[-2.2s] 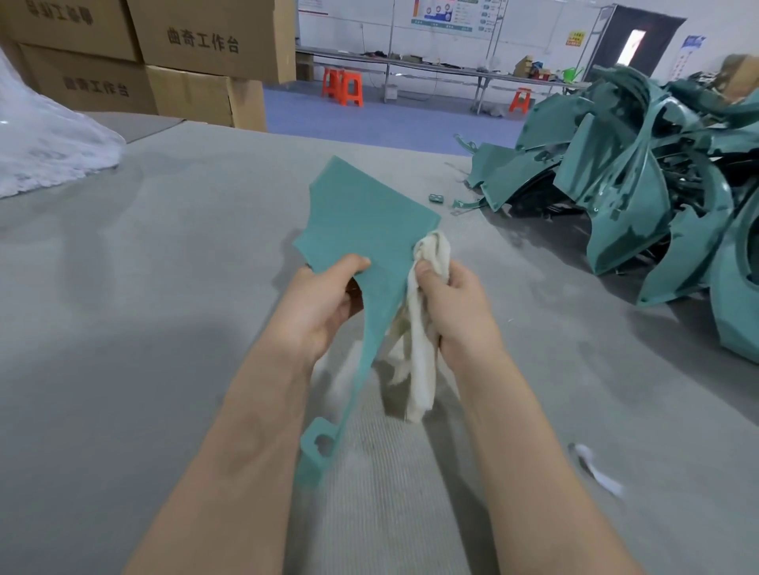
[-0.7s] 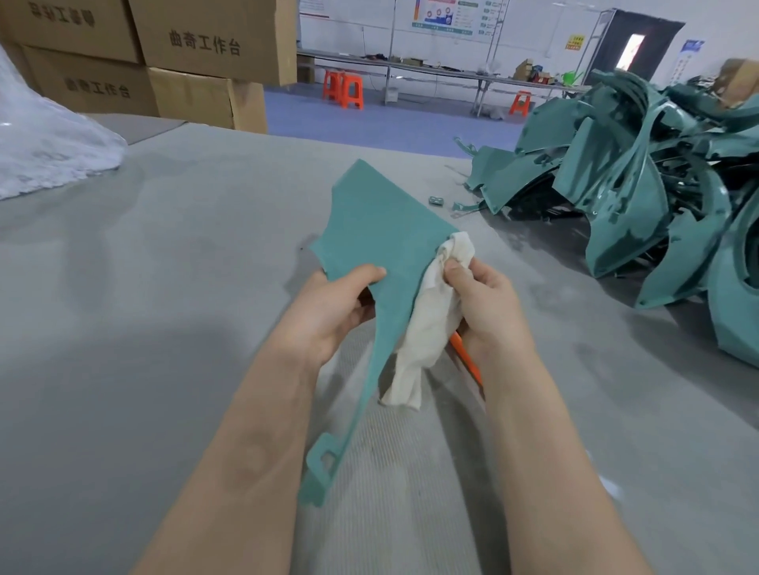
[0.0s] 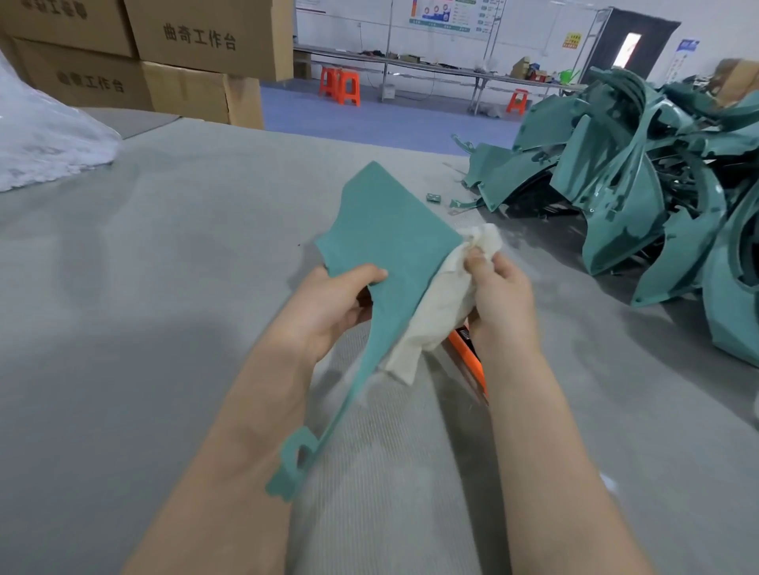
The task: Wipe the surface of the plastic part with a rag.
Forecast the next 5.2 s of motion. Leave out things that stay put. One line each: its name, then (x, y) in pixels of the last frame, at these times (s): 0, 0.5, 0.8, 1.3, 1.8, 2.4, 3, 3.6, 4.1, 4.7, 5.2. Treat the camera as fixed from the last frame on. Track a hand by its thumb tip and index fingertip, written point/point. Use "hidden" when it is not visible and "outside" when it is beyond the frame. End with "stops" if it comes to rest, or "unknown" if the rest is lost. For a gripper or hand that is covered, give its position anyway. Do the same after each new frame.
teal plastic part with long curved arm: (391, 243) (371, 231) (416, 270) (397, 216) (409, 230) (425, 273) (366, 232) (351, 257) (403, 243) (383, 262) (389, 278)
off-white rag: (445, 299) (398, 231) (503, 247) (433, 268) (431, 280) (422, 277) (414, 274) (441, 273) (446, 322) (431, 302) (438, 206)
left hand: (384, 273)/(388, 261) (381, 279)/(392, 261) (411, 281)/(420, 277) (328, 202)/(406, 206) (354, 216)/(407, 214) (367, 208)/(433, 243) (315, 206)/(380, 221) (309, 210)/(375, 221) (366, 236)/(312, 207) (364, 238)/(391, 236) (400, 228)/(451, 239)
right hand: (465, 255)/(456, 245) (410, 251)/(412, 226) (516, 251)/(507, 248) (350, 263)/(368, 209) (354, 260)/(354, 210) (493, 250)/(482, 288) (357, 286)/(337, 246) (388, 268)/(383, 226) (460, 235)/(469, 234) (463, 248)/(460, 227) (409, 240)/(440, 210)

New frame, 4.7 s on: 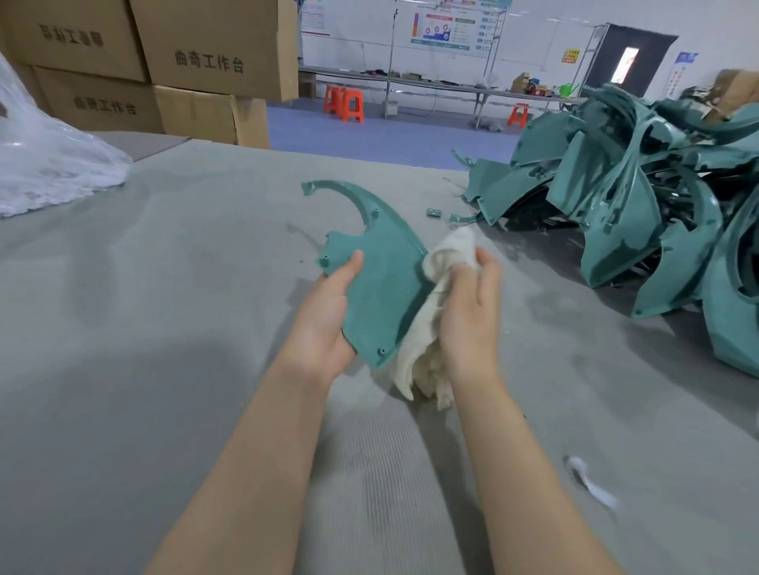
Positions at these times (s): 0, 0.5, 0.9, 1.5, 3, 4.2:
teal plastic part with long curved arm: (382, 279) (387, 295) (376, 253) (381, 276) (343, 223) (360, 234)
off-white rag: (429, 318) (434, 224) (413, 335) (422, 353) (369, 310) (385, 320)
left hand: (363, 256)/(390, 253) (397, 247)/(446, 256) (303, 233)/(363, 233) (338, 238)/(389, 250) (308, 223)/(347, 228) (320, 229)/(366, 232)
right hand: (459, 264)/(456, 244) (405, 258)/(436, 227) (305, 316)/(336, 255) (447, 278)/(456, 250) (340, 301)/(344, 300) (374, 285)/(377, 282)

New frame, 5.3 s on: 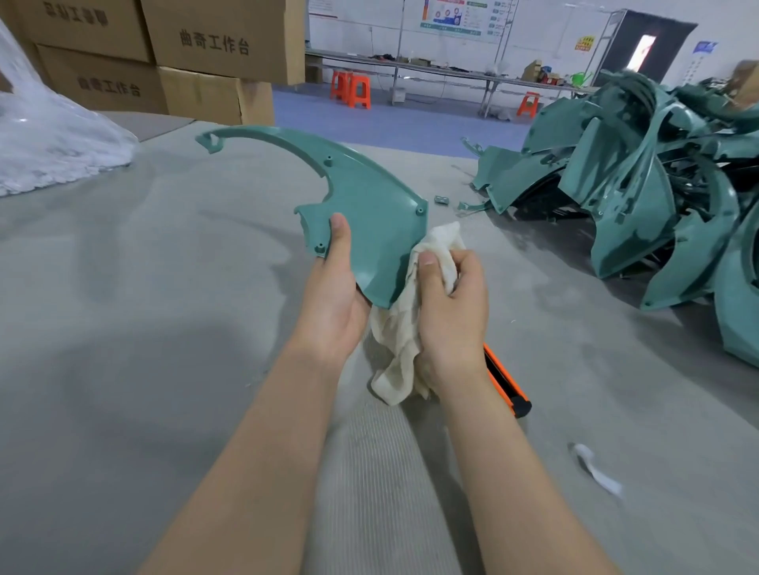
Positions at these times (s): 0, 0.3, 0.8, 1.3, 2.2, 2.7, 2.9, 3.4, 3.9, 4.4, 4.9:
teal plastic part with long curved arm: (374, 225) (415, 231) (404, 231) (402, 247) (399, 237) (318, 205) (327, 205) (355, 201) (418, 231) (426, 238) (420, 227)
off-white rag: (409, 311) (416, 320) (397, 331) (441, 324) (478, 309) (324, 279) (370, 343) (366, 333) (420, 330) (418, 330) (446, 324)
left hand: (338, 216)/(375, 216) (385, 232)/(420, 239) (373, 229)/(410, 238) (367, 227)/(396, 228) (366, 228)/(396, 228) (273, 197)/(337, 219) (284, 201)/(330, 187) (316, 201)/(366, 211) (381, 220)/(411, 225) (393, 223)/(414, 224) (417, 242)/(429, 246)
right hand: (424, 251)/(427, 264) (436, 249)/(438, 251) (416, 253)/(419, 250) (493, 236)/(494, 241) (550, 244)/(552, 251) (325, 296)/(307, 269) (391, 289)/(367, 268) (359, 270)/(368, 245) (452, 250)/(456, 248) (477, 253)/(479, 254) (507, 245)/(507, 252)

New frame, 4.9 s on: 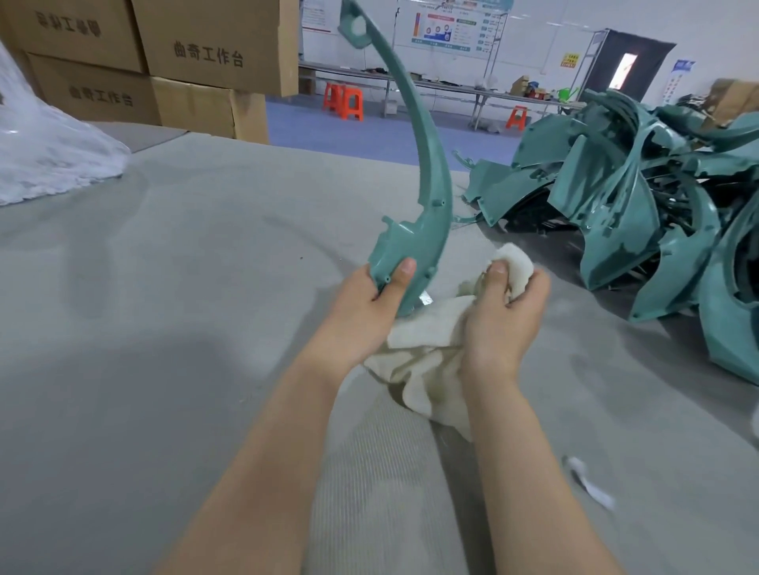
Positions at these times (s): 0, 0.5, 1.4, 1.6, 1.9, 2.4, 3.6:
teal plastic part with long curved arm: (415, 243) (455, 231) (421, 283) (423, 284) (446, 308) (426, 288) (397, 247)
off-white rag: (441, 338) (412, 342) (426, 345) (426, 346) (459, 347) (426, 335) (406, 324)
left hand: (412, 258)/(424, 261) (409, 294)/(416, 317) (415, 294)/(399, 318) (417, 296)/(394, 318) (416, 317)/(406, 332) (421, 296)/(404, 320) (386, 236)/(406, 246)
right hand: (500, 261)/(500, 268) (414, 258)/(405, 260) (447, 279)/(435, 260) (450, 277)/(443, 257) (506, 277)/(509, 259) (446, 284)/(438, 270) (436, 246)/(438, 210)

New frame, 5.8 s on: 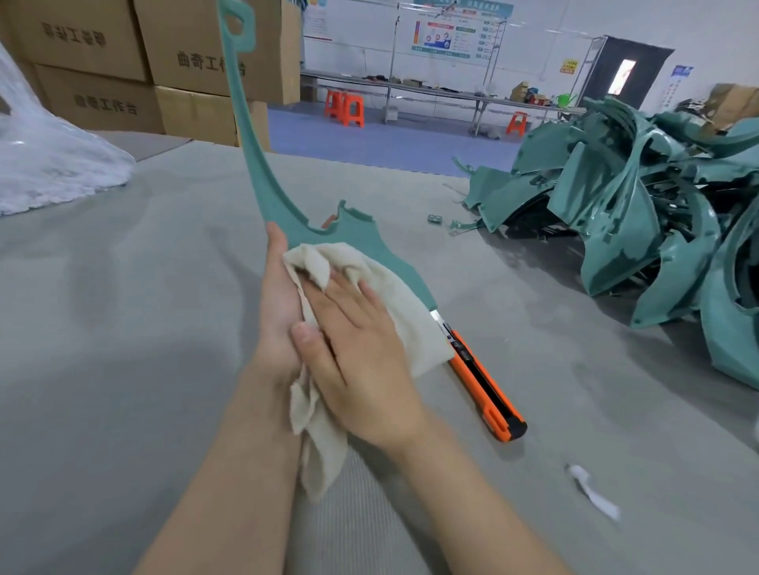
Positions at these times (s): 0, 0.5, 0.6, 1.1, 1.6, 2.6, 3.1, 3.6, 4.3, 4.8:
teal plastic part with long curved arm: hidden (372, 290) (366, 296) (397, 392) (414, 362) (416, 380) (419, 384) (423, 359) (408, 376) (445, 413)
off-white rag: (379, 302) (422, 311) (409, 308) (397, 325) (476, 312) (428, 306) (429, 301) (481, 293) (423, 294) (478, 272)
right hand: (299, 311)/(301, 267) (471, 261)/(445, 281) (468, 249)/(448, 242) (412, 265)/(417, 271) (531, 259)/(491, 270) (425, 288)/(420, 293) (426, 284)/(419, 296) (507, 249)/(488, 251) (419, 294)/(409, 301) (476, 265)/(470, 293)

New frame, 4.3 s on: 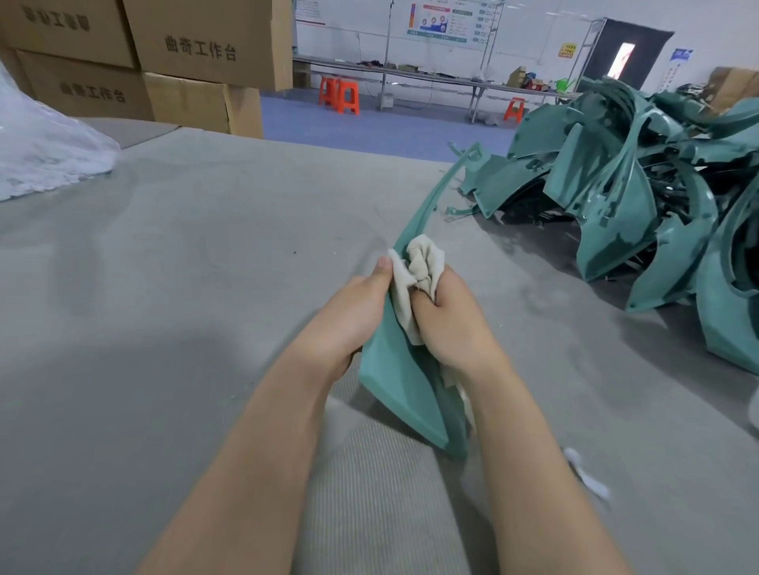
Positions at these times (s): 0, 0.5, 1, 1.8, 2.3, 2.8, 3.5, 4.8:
teal plastic part with long curved arm: (400, 362) (437, 398) (393, 422) (369, 445) (346, 445) (379, 365) (311, 277) (392, 296)
off-white rag: (415, 279) (471, 255) (472, 314) (461, 315) (439, 309) (501, 294) (394, 283) (422, 231)
left hand: (385, 250)/(411, 282) (455, 319)/(447, 352) (418, 330)/(408, 364) (422, 311)/(421, 342) (398, 307)/(396, 339) (323, 230)/(340, 251) (209, 207)/(241, 217) (397, 272)/(406, 268)
right hand: (410, 279)/(400, 286) (469, 248)/(463, 277) (476, 257)/(465, 272) (506, 253)/(476, 289) (441, 262)/(441, 264) (544, 243)/(503, 260) (392, 306)/(378, 293) (408, 260)/(414, 221)

